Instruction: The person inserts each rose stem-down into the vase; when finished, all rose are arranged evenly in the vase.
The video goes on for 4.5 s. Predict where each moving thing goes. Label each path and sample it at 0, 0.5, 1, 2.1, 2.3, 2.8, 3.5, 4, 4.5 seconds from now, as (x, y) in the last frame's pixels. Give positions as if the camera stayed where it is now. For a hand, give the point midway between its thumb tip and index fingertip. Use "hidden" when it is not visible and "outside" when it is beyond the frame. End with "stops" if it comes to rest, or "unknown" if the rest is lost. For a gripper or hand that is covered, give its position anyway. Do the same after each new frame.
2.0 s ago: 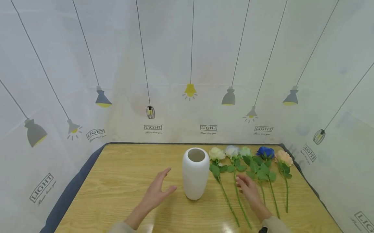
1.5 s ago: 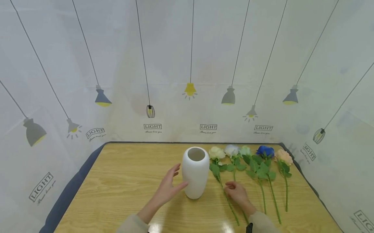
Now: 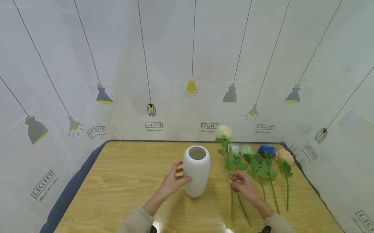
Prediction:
cream rose: (224, 133) (244, 112) (263, 97) (217, 80) (194, 89) (184, 106) (204, 130) stops
right hand: (228, 175) (232, 161) (234, 144) (205, 138) (199, 143) (197, 153) (205, 147) (229, 153) (235, 170)

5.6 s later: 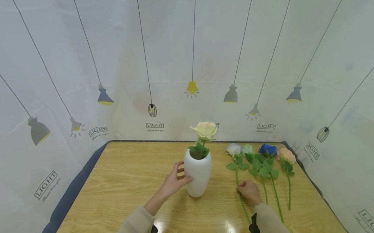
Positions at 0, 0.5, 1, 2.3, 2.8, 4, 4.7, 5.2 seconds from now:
pale blue and white rose: (234, 150) (224, 152) (223, 150) (246, 102) (280, 83) (188, 85) (174, 102) (180, 136)
right hand: (237, 186) (239, 187) (238, 182) (234, 151) (239, 133) (201, 144) (199, 152) (202, 150)

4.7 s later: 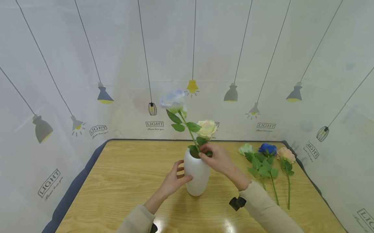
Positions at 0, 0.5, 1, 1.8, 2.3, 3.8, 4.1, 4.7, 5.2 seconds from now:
pale blue and white rose: (174, 101) (180, 135) stops
light green rose: (245, 150) (245, 150) (245, 150) (245, 150) (245, 150) (238, 127) (240, 115) (257, 99) (279, 90)
right hand: (199, 151) (202, 149) (223, 143) (250, 163) (260, 174) (243, 162) (241, 157) (241, 150) (243, 138)

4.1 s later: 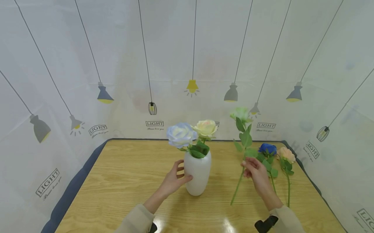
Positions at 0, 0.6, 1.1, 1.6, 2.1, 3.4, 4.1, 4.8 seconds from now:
light green rose: (241, 115) (258, 98) (280, 89) (291, 71) (212, 79) (183, 109) (181, 115) (190, 123)
right hand: (241, 157) (241, 149) (243, 138) (239, 129) (210, 140) (202, 130) (194, 129) (198, 140)

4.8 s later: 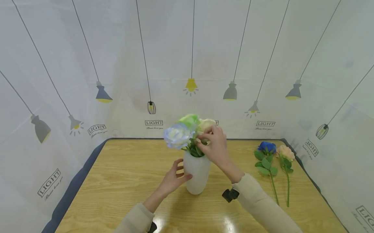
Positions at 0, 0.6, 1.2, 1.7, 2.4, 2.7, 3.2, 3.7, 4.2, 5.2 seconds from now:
dark blue rose: (267, 148) (267, 148) (267, 148) (267, 148) (267, 148) (267, 148) (267, 148) (267, 144) (263, 127) (260, 93)
right hand: (197, 139) (226, 130) (251, 144) (264, 155) (272, 174) (271, 177) (266, 181) (262, 176) (253, 165) (239, 147)

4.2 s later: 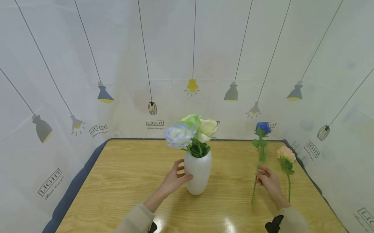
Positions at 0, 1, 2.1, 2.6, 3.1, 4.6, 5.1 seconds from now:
dark blue rose: (264, 128) (262, 95) (285, 71) (219, 85) (206, 104) (198, 111) (186, 118)
right hand: (253, 166) (239, 148) (224, 131) (206, 144) (205, 149) (199, 126) (194, 132)

